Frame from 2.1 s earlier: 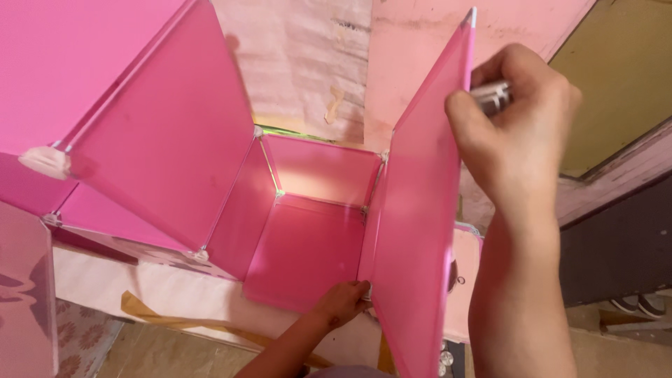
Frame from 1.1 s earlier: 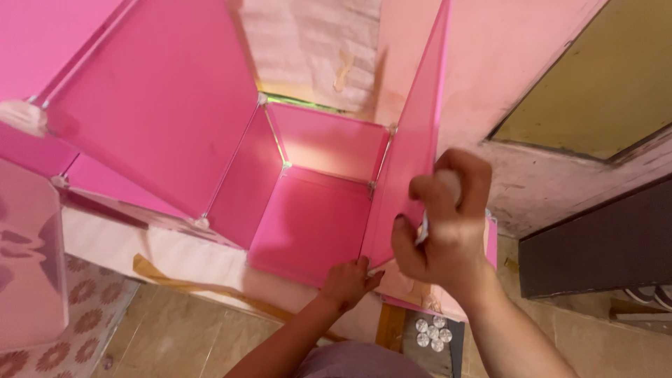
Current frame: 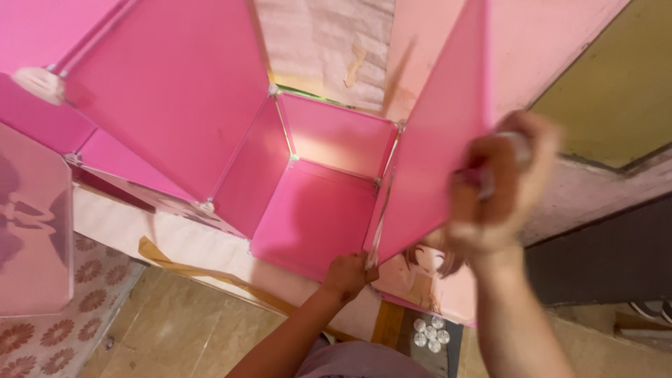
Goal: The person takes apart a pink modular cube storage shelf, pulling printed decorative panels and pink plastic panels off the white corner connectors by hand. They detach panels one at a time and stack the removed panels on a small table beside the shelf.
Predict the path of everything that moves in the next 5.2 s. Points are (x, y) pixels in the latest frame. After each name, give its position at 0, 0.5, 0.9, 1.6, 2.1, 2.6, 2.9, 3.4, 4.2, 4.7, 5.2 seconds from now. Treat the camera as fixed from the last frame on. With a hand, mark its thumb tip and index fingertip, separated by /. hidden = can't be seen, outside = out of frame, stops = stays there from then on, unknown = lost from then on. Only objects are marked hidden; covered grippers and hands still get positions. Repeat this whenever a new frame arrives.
pink plastic panel: (436, 147) (426, 113) (342, 131) (306, 206) (311, 210) (320, 214) stops
white round connector: (511, 149) (541, 164) hidden hidden hidden (321, 259) (324, 270) (368, 319) (422, 333) (414, 329) (419, 332)
white round connector: (371, 262) hidden hidden hidden hidden (316, 234) (321, 254) (358, 312) (403, 335) (402, 325) (407, 327)
left hand: (379, 269)/(365, 262) (371, 253)/(354, 267) (332, 254)/(336, 250) (275, 218)/(280, 213) (269, 212)/(266, 210) (319, 232)/(321, 230) (321, 259)/(325, 248) (362, 322)/(365, 314) (405, 332)/(405, 325) (405, 325)/(411, 313) (402, 327)/(402, 308)
right hand: (462, 171)/(470, 165) (480, 195)/(485, 186) (368, 213)/(360, 201) (270, 271)/(263, 252) (303, 264)/(298, 249) (326, 244)/(323, 242) (330, 250)/(327, 249) (376, 309)/(364, 310) (415, 327)/(422, 324) (407, 330)/(426, 316) (413, 329)/(434, 323)

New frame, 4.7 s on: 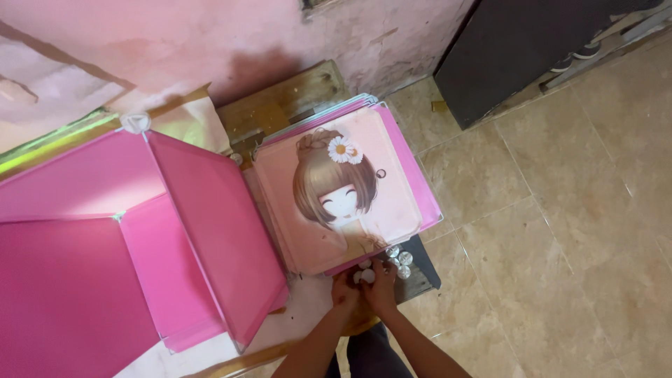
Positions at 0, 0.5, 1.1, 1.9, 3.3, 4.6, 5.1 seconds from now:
pink plastic panel: (220, 233) (220, 233) (220, 233) (220, 233) (220, 233) (233, 265) (218, 240)
white round connector: (135, 123) (135, 123) (135, 123) (177, 123) hidden hidden hidden
left hand: (360, 275)/(359, 258) (358, 279)/(349, 257) (342, 301)/(326, 267) (188, 174)/(146, 131) (182, 173)/(165, 126) (176, 155)/(161, 113) (258, 285)/(265, 246)
right hand: (363, 281)/(373, 255) (367, 279)/(383, 258) (352, 257)/(350, 243) (191, 113)/(211, 106) (211, 174)/(236, 165) (216, 203)/(231, 200) (232, 304)/(256, 282)

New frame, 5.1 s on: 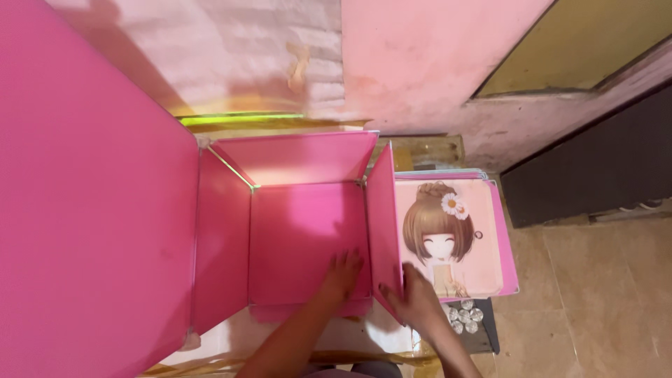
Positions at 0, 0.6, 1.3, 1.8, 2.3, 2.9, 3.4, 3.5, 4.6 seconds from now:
pink plastic panel: (278, 313) (278, 313) (278, 313) (278, 313) (278, 313) (278, 313) (278, 313) (278, 313) (325, 310)
pink plastic panel: (383, 231) (387, 221) (400, 215) (411, 222) (430, 233) stops
left hand: (346, 289)/(361, 258) (362, 324)/(361, 291) (388, 274)/(384, 256) (396, 252)/(393, 231) (383, 238)/(382, 229) (409, 286)/(405, 270) (400, 308)/(398, 295) (393, 305)/(391, 293) (297, 287)/(291, 272)
right hand: (382, 284)/(398, 274) (402, 286)/(403, 282) (417, 293)/(420, 272) (418, 296)/(422, 279) (446, 321)/(454, 306) (460, 322)/(466, 305) (457, 313)/(461, 296) (452, 309)/(456, 291) (356, 272)/(368, 264)

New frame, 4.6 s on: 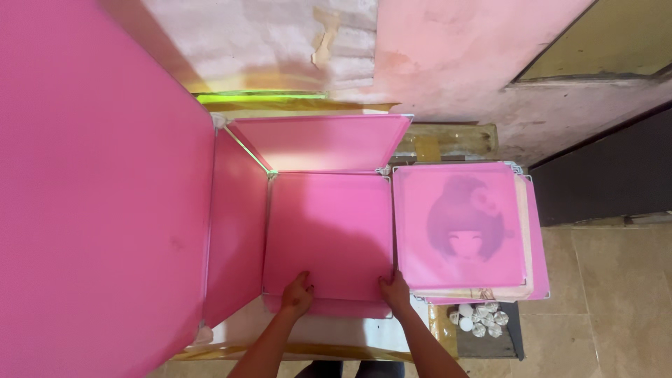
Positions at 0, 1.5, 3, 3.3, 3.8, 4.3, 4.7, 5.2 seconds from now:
pink plastic panel: (329, 235) (480, 236) (473, 231) stops
pink plastic panel: (341, 309) (463, 314) hidden hidden hidden hidden hidden hidden
pink plastic panel: (320, 144) (320, 144) (320, 144) (334, 153) (342, 153) (346, 153) (358, 154) (359, 172)
left hand: (313, 284)/(308, 268) (402, 258)/(396, 245) (280, 180)/(274, 156) (253, 164)/(239, 136) (262, 178)/(247, 146) (265, 177)/(252, 146) (270, 177)/(256, 148) (288, 180)/(273, 157)
right hand: (377, 272)/(390, 265) (546, 278)/(551, 261) (325, 176)/(318, 161) (273, 149)/(248, 131) (269, 144)/(245, 133) (273, 144)/(246, 132) (303, 147)/(274, 129) (333, 167)/(316, 158)

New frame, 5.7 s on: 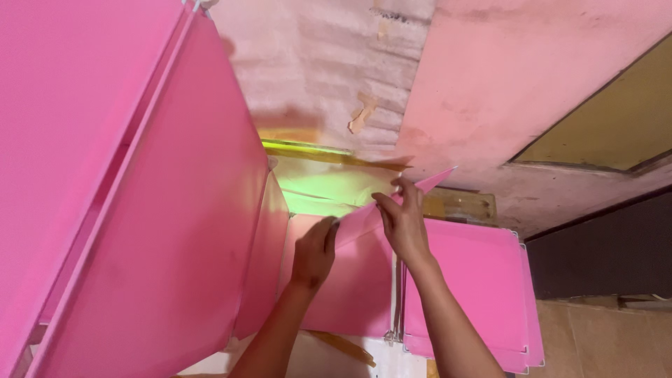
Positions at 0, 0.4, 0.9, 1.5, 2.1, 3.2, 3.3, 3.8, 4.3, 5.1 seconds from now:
pink plastic panel: (378, 213) (362, 225) (375, 248) (416, 273) (416, 303) (443, 311) (454, 305) (462, 279) (456, 272) (464, 280)
white round connector: hidden hidden (395, 222) (455, 211) (470, 224) (514, 306) (513, 323) outside outside hidden
left hand: (336, 225)/(335, 218) (329, 272)/(324, 256) (332, 293)/(337, 268) (361, 321)/(386, 307) (335, 297)/(331, 299) (358, 294)/(356, 290) (372, 288)/(367, 283) (396, 281)/(390, 280) (399, 298)/(387, 279) (378, 311)/(368, 297)
right hand: (381, 207)/(375, 194) (348, 270)/(347, 236) (365, 289)/(363, 269) (508, 262)/(476, 262) (482, 330)/(475, 311) (541, 303)/(539, 304) (540, 317)/(535, 322) (489, 375)/(490, 375) outside (430, 341)/(428, 339)

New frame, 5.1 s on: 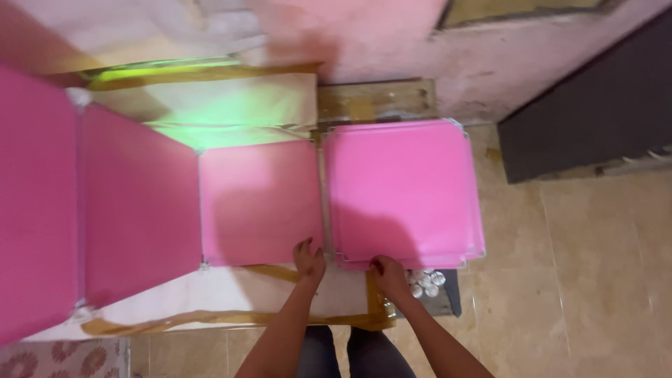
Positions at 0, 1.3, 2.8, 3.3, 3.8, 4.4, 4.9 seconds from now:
white round connector: hidden hidden (315, 244) (377, 279) (386, 289) hidden hidden
left hand: (320, 245)/(309, 233) (285, 272)/(285, 260) (293, 264)/(292, 250) (338, 286)/(344, 272) (378, 290)/(388, 277) (361, 282)/(360, 287) (275, 257)/(275, 249)
right hand: (372, 266)/(372, 264) (333, 268)/(330, 255) (321, 249)/(324, 235) (375, 283)/(386, 271) (384, 295)/(389, 281) (378, 274)/(378, 264) (321, 240)/(325, 229)

